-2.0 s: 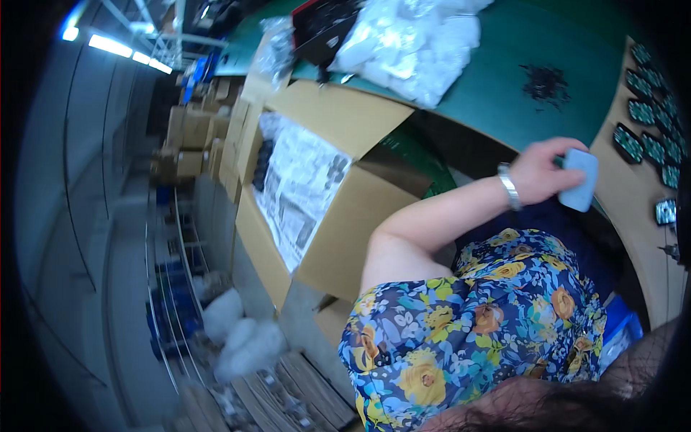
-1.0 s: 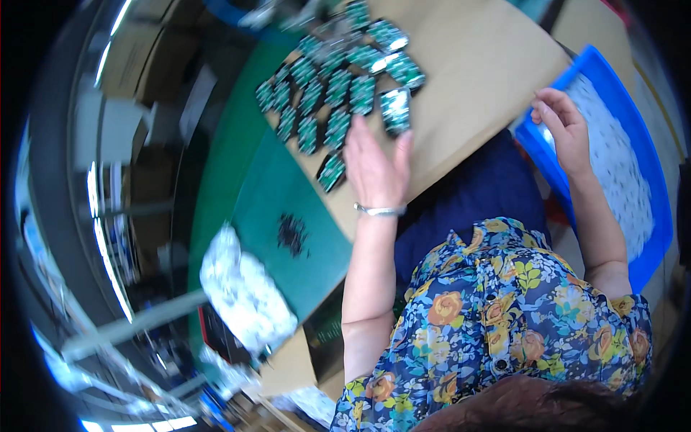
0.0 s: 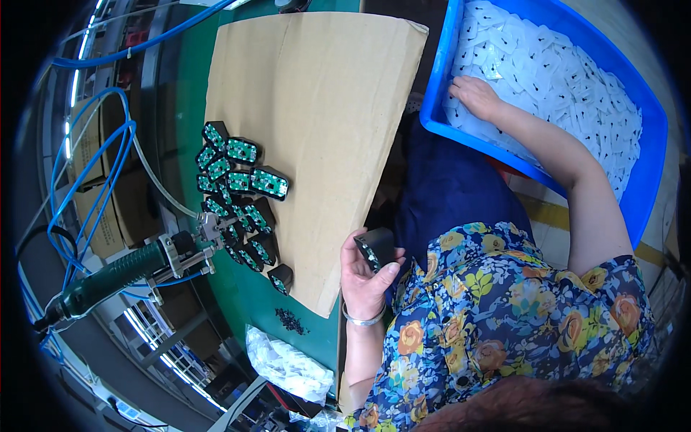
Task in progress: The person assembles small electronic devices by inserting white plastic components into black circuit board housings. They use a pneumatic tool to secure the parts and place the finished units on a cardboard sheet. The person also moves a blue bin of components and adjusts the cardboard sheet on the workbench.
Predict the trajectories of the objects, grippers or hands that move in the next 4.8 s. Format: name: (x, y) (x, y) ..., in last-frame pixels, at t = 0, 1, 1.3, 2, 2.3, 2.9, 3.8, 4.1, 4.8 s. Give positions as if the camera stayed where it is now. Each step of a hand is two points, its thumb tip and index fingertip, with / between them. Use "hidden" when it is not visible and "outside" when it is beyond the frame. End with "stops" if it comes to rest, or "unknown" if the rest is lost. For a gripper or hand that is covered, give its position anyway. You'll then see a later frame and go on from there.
black circuit board housing: (376, 249) (421, 225) (404, 200) (375, 211) (389, 204) (394, 208) (353, 220) (353, 242) (368, 236)
white plastic cover: hidden (461, 211) (435, 180) (398, 184) (398, 186) (406, 197) (365, 228) (360, 237) (376, 231)
left hand: (399, 265)/(365, 230) (423, 261)/(435, 196) (423, 221)/(417, 178) (401, 216)/(350, 199) (412, 212)/(366, 194) (407, 227)/(366, 199) (369, 235)/(342, 213) (359, 238)/(341, 219) (370, 229)/(359, 215)
right hand: (462, 96)/(457, 94) (481, 198)/(472, 200) (440, 211)/(429, 128) (420, 148)/(363, 167) (414, 156)/(363, 172) (416, 167)/(375, 176) (377, 233)/(355, 200) (196, 151)/(176, 109) unknown

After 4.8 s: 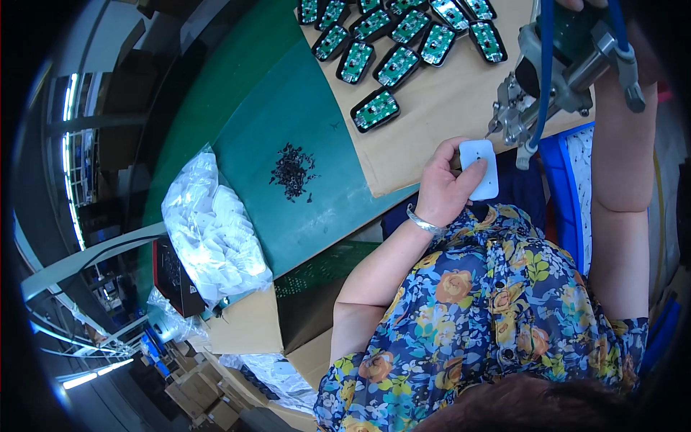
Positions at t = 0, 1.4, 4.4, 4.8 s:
black circuit board housing: (464, 167) (448, 153) hidden hidden
white plastic cover: (479, 170) (461, 149) hidden hidden
green pneumatic screwdriver: hidden (568, 82) (464, 34) hidden
left hand: (482, 164)/(473, 144) (451, 144)/(451, 126) (271, 360)/(267, 366) (218, 306)/(200, 306)

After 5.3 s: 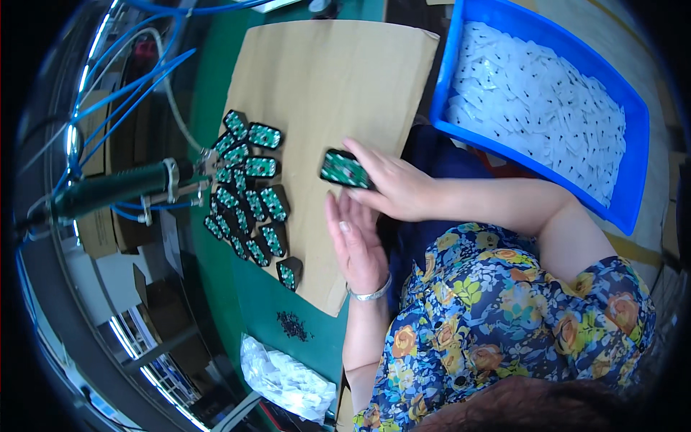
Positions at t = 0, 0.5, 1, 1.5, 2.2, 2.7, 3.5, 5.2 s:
black circuit board housing: (348, 170) (419, 181) (443, 187) (449, 190) (443, 227) (377, 229) (385, 225) (343, 298)
white plastic cover: hidden hidden hidden hidden (461, 194) (412, 181) (407, 207) (362, 273)
left hand: (346, 221)/(337, 192) (395, 194)/(407, 163) (429, 195)/(429, 172) (440, 200)/(437, 174) (429, 243)/(440, 200) (403, 239)/(358, 211) (418, 237)/(354, 203) (355, 275)/(339, 259)
right hand: (358, 193)/(351, 138) (455, 199)/(451, 150) (535, 127)/(545, 125) (538, 122)/(542, 127) (462, 162)/(447, 167) (436, 120)/(387, 153) (410, 163)/(365, 185) unknown

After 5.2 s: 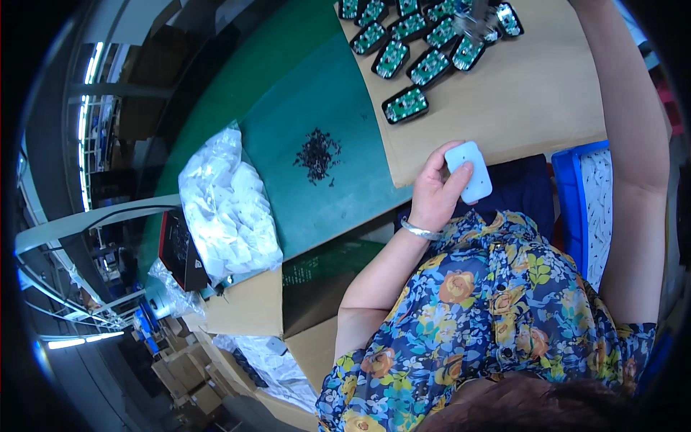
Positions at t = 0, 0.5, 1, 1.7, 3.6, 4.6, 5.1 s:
black circuit board housing: (457, 173) (482, 173) (486, 169) (488, 169) (467, 159) (466, 153) (295, 270)
white plastic cover: (469, 172) (496, 173) (501, 170) (503, 169) (480, 157) (480, 148) (295, 258)
green pneumatic screwdriver: hidden hidden (573, 85) (561, 98) (588, 106) (575, 126) outside
left hand: (467, 167)/(460, 145) (498, 165)/(494, 153) (505, 162)/(499, 148) (509, 160)/(503, 147) (474, 151)/(472, 136) (477, 145)/(476, 132) (296, 274)/(281, 264)

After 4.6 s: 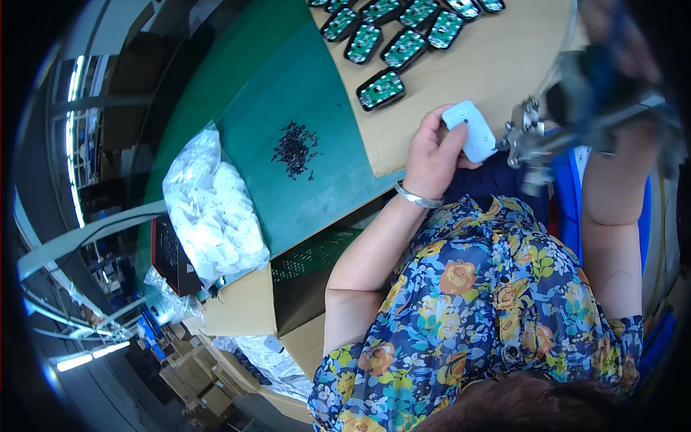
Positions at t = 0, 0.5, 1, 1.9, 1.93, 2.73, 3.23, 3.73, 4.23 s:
black circuit board housing: (456, 136) (280, 268) hidden hidden hidden hidden hidden hidden hidden
black circuit board housing: (380, 90) (380, 90) (380, 90) (454, 214) (465, 218) (540, 212) (535, 214) (517, 202) (525, 170)
white plastic cover: (471, 131) (280, 255) hidden hidden hidden hidden hidden hidden hidden
white plastic cover: hidden hidden hidden hidden hidden (559, 160) (557, 197) (541, 178) (525, 173)
green pneumatic screwdriver: (588, 97) outside hidden hidden hidden hidden hidden hidden hidden
left hand: (467, 128)/(466, 114) (282, 272)/(266, 262) (237, 332)/(226, 340) (422, 232)/(406, 175) (430, 244)/(418, 185) (511, 245)/(509, 198) (515, 175)/(529, 185) (504, 160)/(520, 177) (512, 186)/(504, 137)

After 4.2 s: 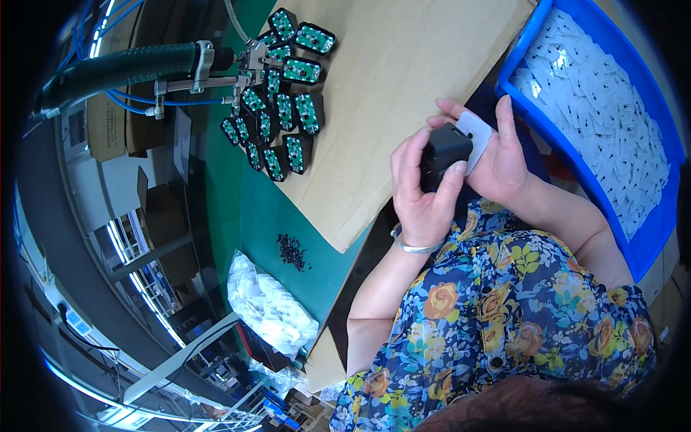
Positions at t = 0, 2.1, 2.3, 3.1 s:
black circuit board housing: (446, 154) (387, 209) (401, 201) (396, 196)
white plastic cover: (475, 140) (403, 195) (419, 188) (416, 182)
green pneumatic screwdriver: (157, 65) hidden (272, 139) (326, 128)
left hand: (460, 167)/(423, 132) (397, 192)/(386, 173) (414, 185)/(402, 166) (409, 174)/(404, 158)

